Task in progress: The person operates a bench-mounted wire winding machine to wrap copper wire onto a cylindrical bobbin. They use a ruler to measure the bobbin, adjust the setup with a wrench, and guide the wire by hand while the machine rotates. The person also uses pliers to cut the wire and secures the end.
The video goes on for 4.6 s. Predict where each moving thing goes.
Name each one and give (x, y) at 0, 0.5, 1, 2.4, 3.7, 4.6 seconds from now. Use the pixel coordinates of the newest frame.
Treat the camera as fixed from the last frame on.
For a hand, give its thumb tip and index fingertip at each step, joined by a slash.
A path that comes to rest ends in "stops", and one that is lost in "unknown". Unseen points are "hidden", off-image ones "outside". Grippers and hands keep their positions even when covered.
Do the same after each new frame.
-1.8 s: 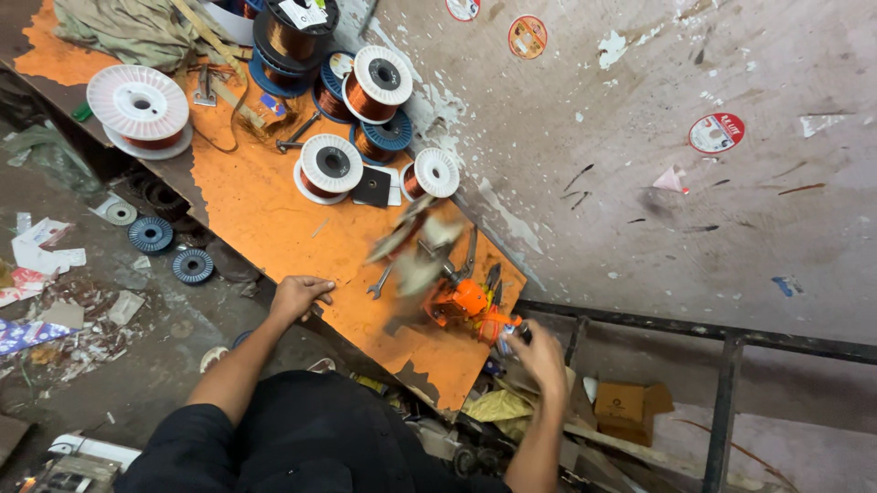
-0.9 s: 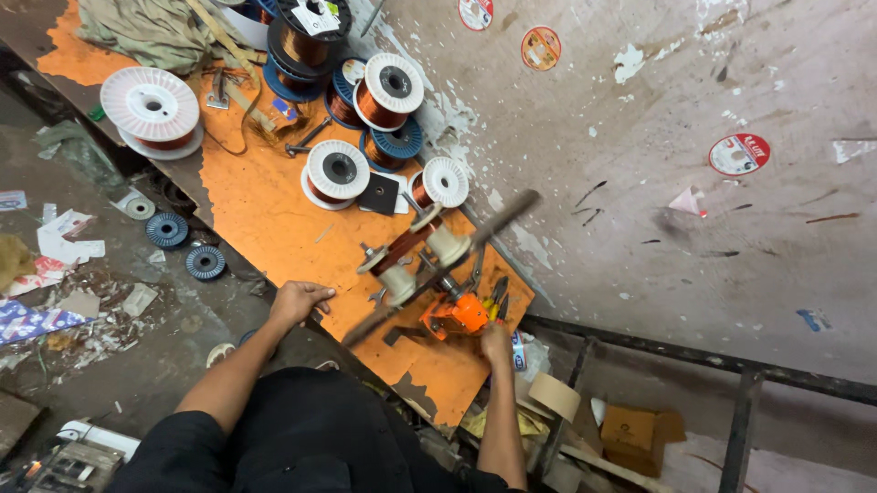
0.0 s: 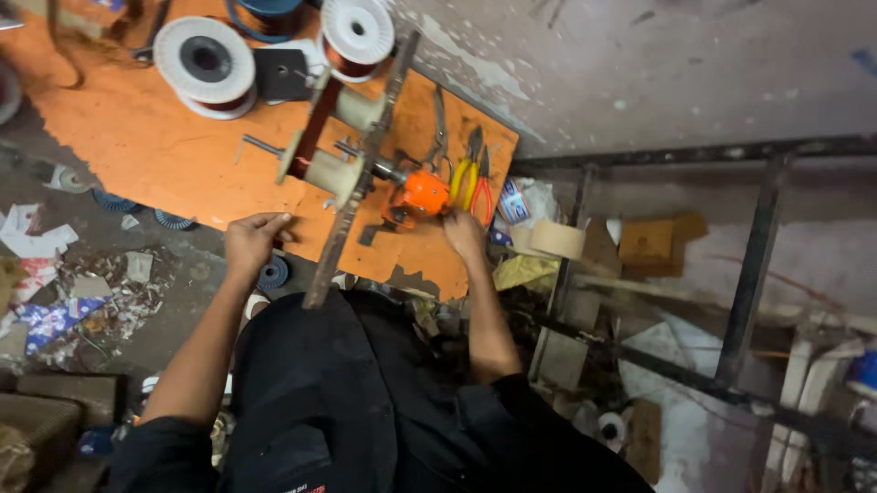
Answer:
wooden winding arm with two cream bobbins: (359, 171) (369, 162) stops
metal scissors: (438, 137) (438, 137) (453, 145) (399, 171) (456, 147) (456, 147)
coil of thin copper wire: (314, 130) (288, 132) (288, 129) (311, 150) (331, 103) (333, 119)
left hand: (286, 218)/(289, 223) (275, 247)/(276, 251) (236, 233)/(230, 223) (308, 133)/(300, 117) (359, 167)/(351, 161) (315, 127)/(309, 102)
right hand: (448, 213)/(449, 216) (438, 180)/(443, 172) (434, 165)/(443, 159) (421, 222)/(419, 160) (402, 162)/(399, 141) (405, 123)/(409, 113)

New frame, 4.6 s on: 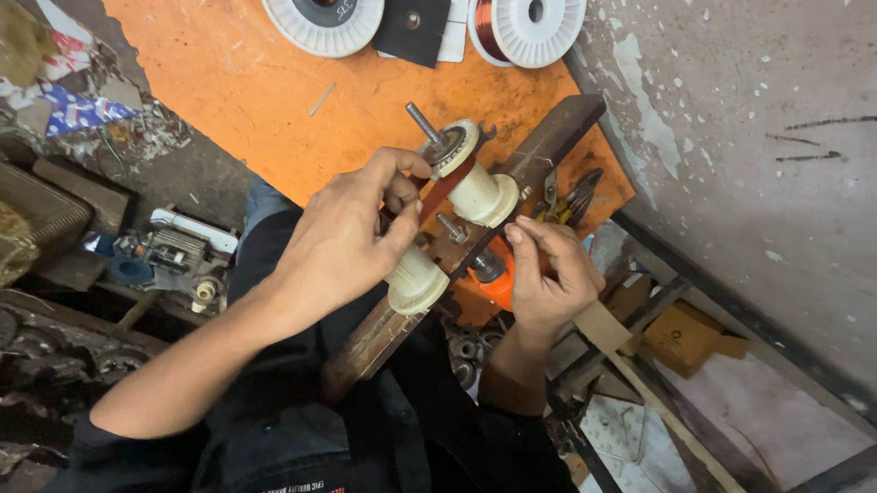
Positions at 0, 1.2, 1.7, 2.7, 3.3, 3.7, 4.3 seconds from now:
left hand: (414, 211)/(419, 171) (411, 237)/(417, 177) (414, 232)/(417, 171) (410, 223)/(411, 154) (426, 246)/(437, 204) (419, 222)/(435, 203) (416, 229)/(425, 199)
right hand: (519, 224)/(531, 220) (489, 224)/(498, 218) (470, 216)/(474, 208) (440, 238)/(450, 218) (448, 223)/(456, 217) (451, 219)/(459, 195) (461, 203)/(467, 194)

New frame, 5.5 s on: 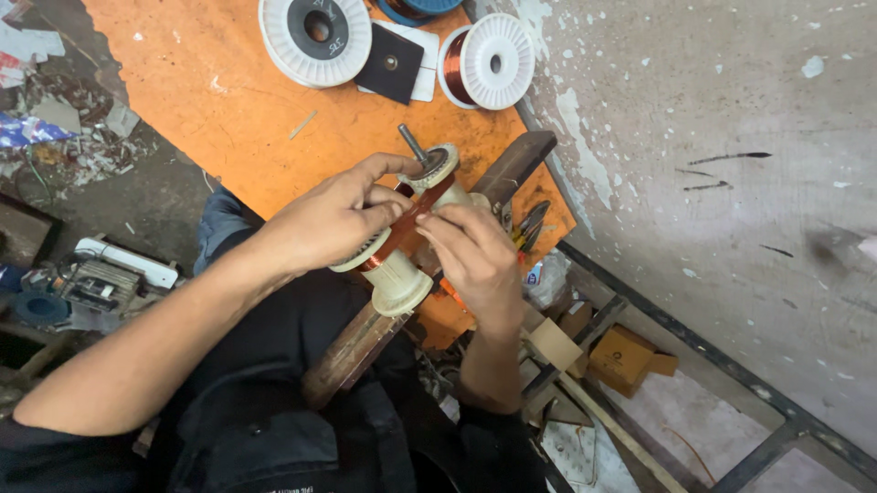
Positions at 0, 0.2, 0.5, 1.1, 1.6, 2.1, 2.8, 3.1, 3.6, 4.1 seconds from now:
coil of thin copper wire: (410, 222) (410, 220) (411, 215) (411, 217) (409, 220) (416, 213) (401, 227) (398, 231) (393, 237) (401, 227)
left hand: (398, 209)/(418, 170) (401, 220)/(414, 179) (415, 237)/(422, 205) (423, 194)/(424, 179) (415, 203)/(416, 194) (414, 196)/(417, 180) (437, 209)/(450, 194) (415, 241)/(422, 218) (442, 204)/(445, 193) (431, 195)/(433, 190)
right hand: (427, 233)/(430, 218) (431, 223)/(439, 215) (435, 218)/(446, 209) (436, 226)/(442, 217) (444, 192)/(445, 162) (445, 215)/(452, 207) (457, 230)/(457, 219) (452, 215)/(460, 200) (450, 222)/(454, 214) (437, 224)/(446, 216)

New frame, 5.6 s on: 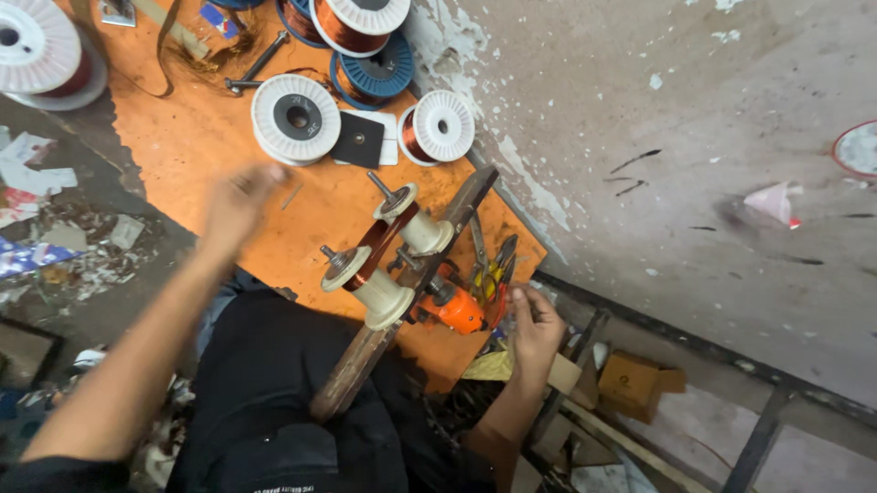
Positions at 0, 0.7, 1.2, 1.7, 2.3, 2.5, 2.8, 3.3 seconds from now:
wooden winding arm with two cream bobbins: (407, 274) (400, 280) (422, 252) (406, 240) (414, 236) (407, 249) (420, 228) (397, 255)
coil of thin copper wire: (382, 246) (370, 253) (385, 227) (380, 235) (378, 223) (374, 230) (381, 213) (378, 209)
left hand: (284, 169)/(299, 173) (347, 307)/(333, 253) (368, 280)/(337, 240) (344, 308)/(351, 292) (301, 314)/(306, 310) (283, 317)/(289, 313) (276, 312)/(283, 311) (289, 294)/(295, 295)
right hand: (516, 292)/(512, 286) (447, 336)/(466, 316) (447, 325)/(462, 321) (433, 315)/(454, 308) (423, 321)/(441, 316) (419, 326)/(439, 314) (413, 332)/(432, 328) (442, 354)/(445, 374)

